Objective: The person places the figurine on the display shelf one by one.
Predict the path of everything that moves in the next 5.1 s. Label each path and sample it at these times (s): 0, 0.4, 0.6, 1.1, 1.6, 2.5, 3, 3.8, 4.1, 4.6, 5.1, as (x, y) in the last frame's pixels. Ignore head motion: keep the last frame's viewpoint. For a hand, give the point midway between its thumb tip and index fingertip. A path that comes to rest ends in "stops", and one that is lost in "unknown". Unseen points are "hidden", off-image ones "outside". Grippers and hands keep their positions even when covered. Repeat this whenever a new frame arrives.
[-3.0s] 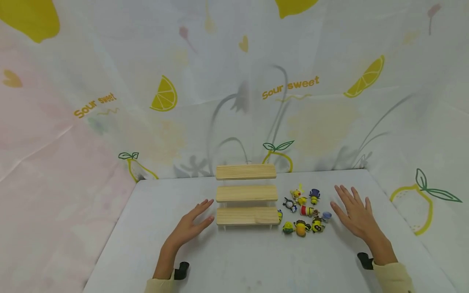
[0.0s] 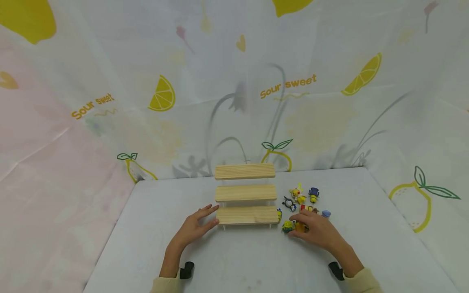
yellow and green minion figurine: (288, 226) (288, 226) (288, 225) (284, 223) (267, 215) (244, 210) (233, 210) (225, 212) stops
right hand: (286, 230) (285, 230) (286, 229) (283, 227) (266, 219) (242, 213) (231, 212) (222, 215) stops

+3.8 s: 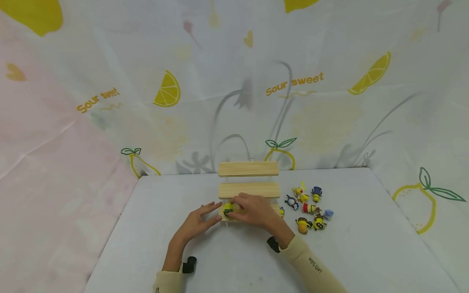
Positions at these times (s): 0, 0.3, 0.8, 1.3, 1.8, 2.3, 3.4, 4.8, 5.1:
right hand: (225, 212) (225, 212) (225, 213) (226, 212) (239, 212) (255, 212) (283, 218) (296, 228) (295, 228)

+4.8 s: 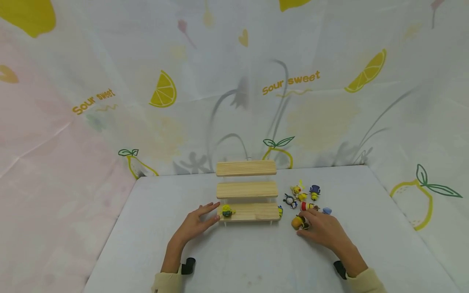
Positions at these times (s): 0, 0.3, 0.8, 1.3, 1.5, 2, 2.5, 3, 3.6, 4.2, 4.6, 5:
orange-capped minion figurine: (299, 223) (298, 222) (299, 221) (303, 218) (303, 217) (299, 213) (288, 205) (270, 205) (255, 207) (246, 210) stops
right hand: (295, 227) (293, 226) (294, 225) (299, 223) (300, 222) (297, 215) (284, 208) (267, 206) (251, 209) (242, 212) stops

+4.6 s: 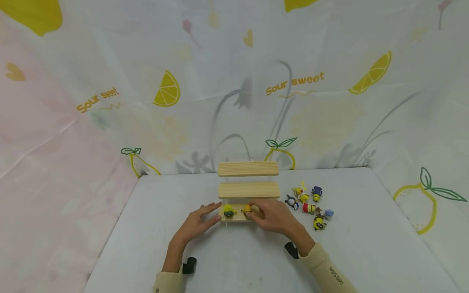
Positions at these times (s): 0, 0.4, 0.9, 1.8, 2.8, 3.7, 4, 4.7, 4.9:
right hand: (243, 212) (244, 212) (254, 212) (275, 218) (307, 230) (315, 229) (315, 229) (308, 224) (306, 223)

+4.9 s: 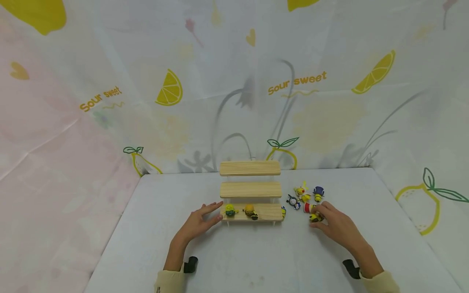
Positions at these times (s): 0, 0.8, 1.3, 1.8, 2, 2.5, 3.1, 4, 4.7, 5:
yellow and black minion figurine: (315, 217) (304, 205) (289, 200) (276, 201) (274, 202) (272, 205) (272, 208) stops
right hand: (308, 223) (296, 206) (282, 201) (270, 202) (268, 203) (265, 206) (265, 208) (271, 212) (297, 212) (307, 212)

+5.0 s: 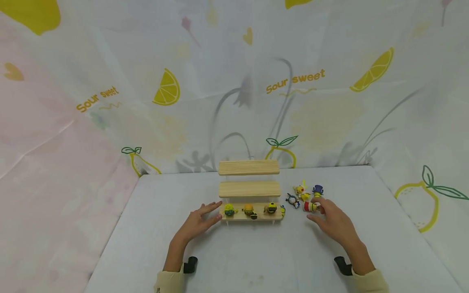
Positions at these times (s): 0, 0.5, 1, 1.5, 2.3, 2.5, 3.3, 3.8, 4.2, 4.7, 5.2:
small lavender-blue figurine: (330, 213) (330, 213) (330, 212) (331, 212) (329, 202) (323, 197) (289, 184) (262, 180) (246, 179) (229, 180) (222, 183)
right hand: (306, 211) (318, 210) (325, 214) (327, 216) (323, 203) (317, 199) (284, 186) (256, 183) (240, 182) (222, 183) (216, 186)

